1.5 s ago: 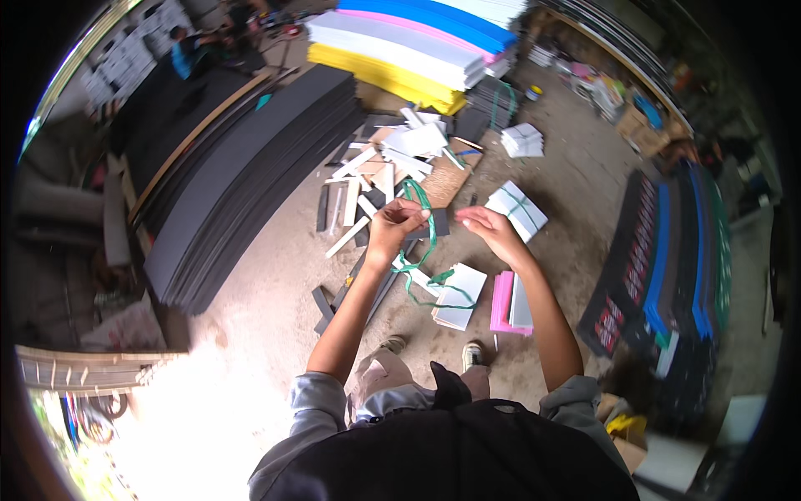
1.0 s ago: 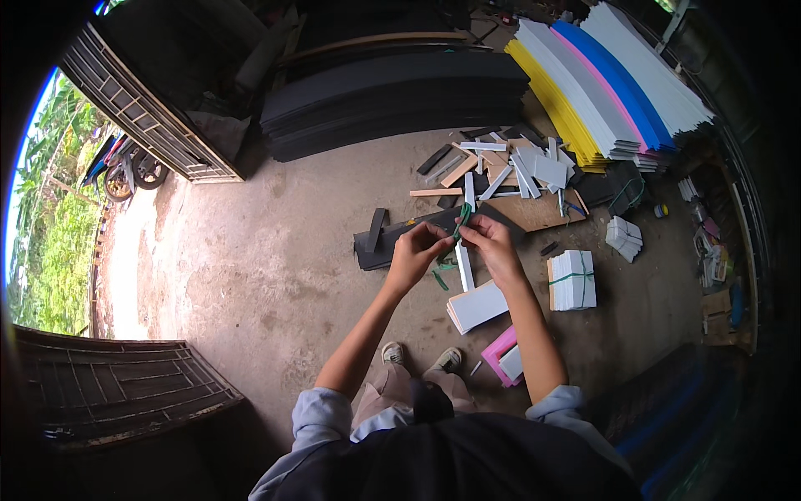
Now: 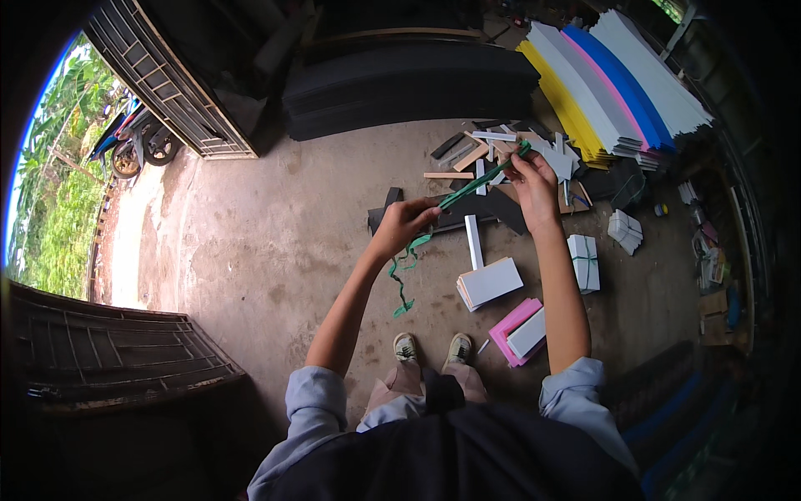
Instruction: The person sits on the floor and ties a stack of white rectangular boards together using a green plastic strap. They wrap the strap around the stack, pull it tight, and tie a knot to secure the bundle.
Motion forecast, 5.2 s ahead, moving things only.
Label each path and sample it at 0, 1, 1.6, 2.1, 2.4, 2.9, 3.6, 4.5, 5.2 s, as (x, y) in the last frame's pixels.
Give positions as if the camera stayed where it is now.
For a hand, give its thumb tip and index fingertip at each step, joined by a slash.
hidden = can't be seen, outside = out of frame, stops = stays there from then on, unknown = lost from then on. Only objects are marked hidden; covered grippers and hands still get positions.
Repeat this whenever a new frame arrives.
green plastic strap: (463, 193) (469, 205) (482, 206) (503, 182) (509, 196) (495, 193) (499, 211) (489, 210) (474, 204)
left hand: (440, 211)/(438, 215) (459, 133)/(471, 136) (452, 260)/(444, 279) (496, 185)/(495, 170) (505, 170)/(504, 166) (498, 186)/(492, 188) (497, 201)/(487, 199) (486, 189)/(478, 188) (430, 170)/(437, 165)
right hand: (516, 157)/(515, 151) (494, 279)/(496, 277) (522, 133)/(506, 132) (502, 200)/(489, 205) (505, 222)/(493, 231) (498, 228)/(486, 232) (510, 190)/(505, 188) (497, 187)/(497, 181) (528, 160)/(513, 158)

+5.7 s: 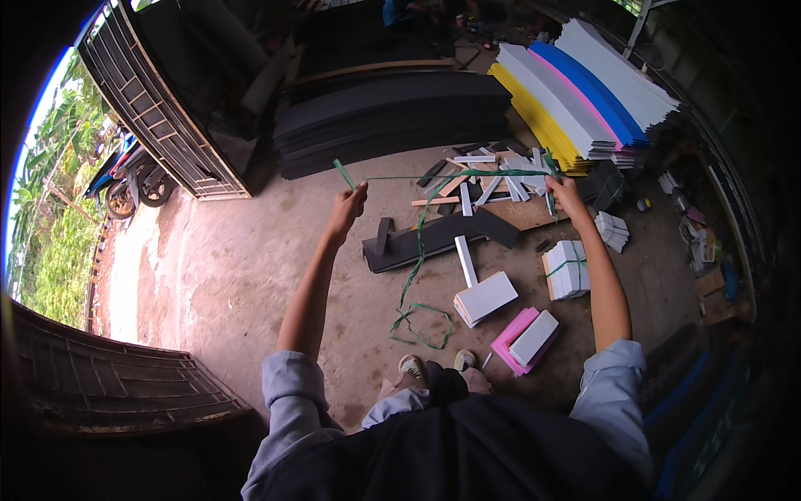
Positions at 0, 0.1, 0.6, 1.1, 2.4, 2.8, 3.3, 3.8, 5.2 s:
green plastic strap: (451, 179) (452, 178) (500, 242) (495, 252) (450, 262) (444, 261) (452, 248) (452, 255) (452, 264)
left hand: (364, 181)/(361, 202) (332, 182)/(335, 200) (457, 172)/(465, 185) (432, 168)/(440, 181) (445, 263)/(443, 257) (432, 259)/(427, 258) (437, 255)/(436, 254) (445, 263)/(439, 260) (451, 271)/(449, 265)
right hand: (546, 176)/(550, 191) (582, 179)/(581, 190) (559, 232)/(577, 210) (491, 239)/(492, 244) (450, 260)/(451, 258) (461, 261)/(461, 261) (475, 253)/(477, 247) (467, 253)/(468, 247) (457, 257)/(456, 255)

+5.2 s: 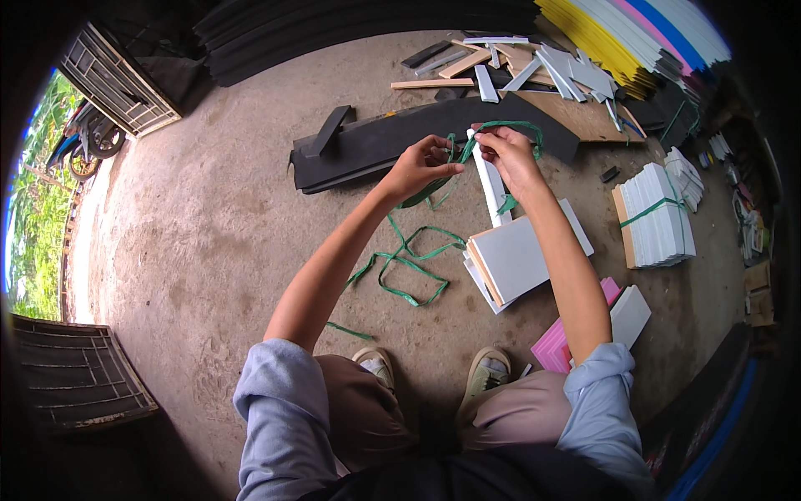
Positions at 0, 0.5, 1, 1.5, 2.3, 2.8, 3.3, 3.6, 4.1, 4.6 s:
green plastic strap: (464, 153) (458, 161) (469, 193) (462, 179) (453, 168) (465, 160) (462, 164) (454, 170) (449, 208) (456, 211)
left hand: (461, 166)/(455, 156) (449, 146)/(448, 145) (427, 234)/(430, 218) (476, 157)/(474, 146) (471, 155)/(458, 147) (467, 151)/(465, 154) (453, 149)/(454, 154) (415, 129)/(417, 144) (326, 166)/(311, 163) (371, 190)/(357, 174)
right hand: (478, 133)/(473, 130) (468, 150)/(464, 144) (523, 118)/(513, 115) (487, 127)/(478, 125) (480, 137)/(476, 132) (484, 143)/(481, 140) (475, 150)/(473, 149) (509, 132)/(504, 134) (613, 190)/(616, 190) (487, 229)/(494, 226)

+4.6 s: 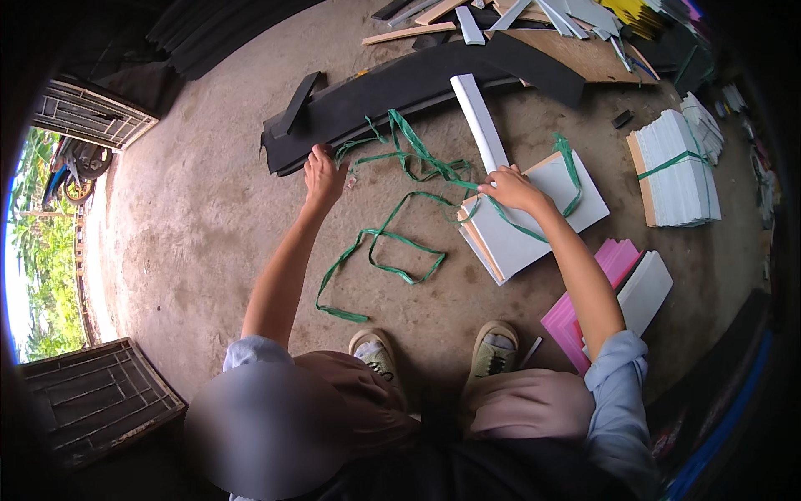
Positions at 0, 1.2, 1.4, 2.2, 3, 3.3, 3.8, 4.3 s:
green plastic strap: (444, 173) (431, 140) (431, 117) (497, 166) (452, 159) (469, 158) (435, 184) (441, 167)
thin green plastic strap strand: hidden hidden hidden hidden hidden (326, 191) (331, 206) (314, 221)
left hand: (345, 162)/(327, 148) (402, 108)/(413, 104) (362, 101)/(365, 116) (317, 182)/(323, 180) (431, 163)/(428, 178) (257, 177)/(266, 189) (307, 207)/(297, 207) (428, 178)/(429, 197)
right hand: (482, 190)/(491, 185) (501, 109)/(500, 104) (517, 115)/(518, 116) (586, 183)/(597, 173) (495, 160)/(502, 169) (650, 173)/(651, 181) (466, 195)/(476, 185) (463, 166)/(471, 174)

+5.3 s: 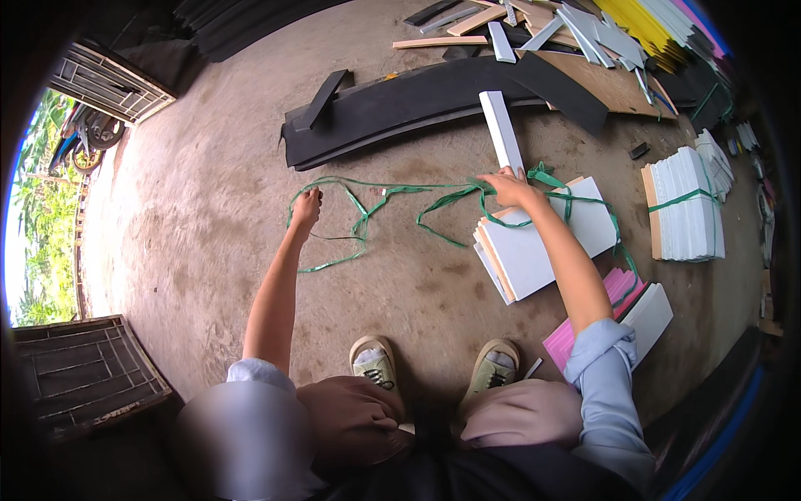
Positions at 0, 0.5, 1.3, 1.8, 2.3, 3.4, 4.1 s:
green plastic strap: (463, 190) (478, 186) (499, 173) (492, 127) (463, 188) (467, 170) (486, 170)
thin green plastic strap strand: (344, 225) (322, 238) stops
left hand: (317, 183)/(322, 199) (471, 197)/(461, 201) (411, 121)/(403, 143) (344, 119)/(335, 130) (406, 94)/(412, 115) (448, 152)/(427, 156) (452, 117)/(439, 139)
right hand: (498, 194)/(487, 181) (495, 191)/(493, 189) (547, 151)/(552, 145) (623, 149)/(626, 156) (478, 199)/(481, 164) (474, 163)/(486, 174) (504, 148)/(512, 146)

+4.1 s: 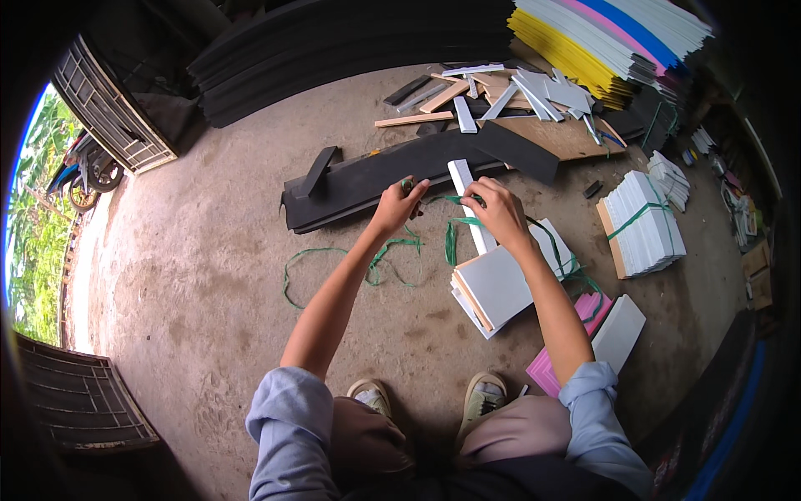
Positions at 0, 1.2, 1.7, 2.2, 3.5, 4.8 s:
green plastic strap: (456, 219) (501, 214) (514, 260) (521, 254) (471, 227) (507, 256)
left hand: (427, 181)/(418, 199) (337, 221)/(329, 222) (358, 269)/(359, 259) (401, 276)/(394, 236) (412, 166)/(420, 174) (415, 226)/(406, 237)
right hand: (468, 200)/(474, 198) (582, 207)/(578, 213) (567, 275)/(577, 263) (491, 257)/(489, 250) (487, 198)/(485, 194) (522, 245)/(527, 215)

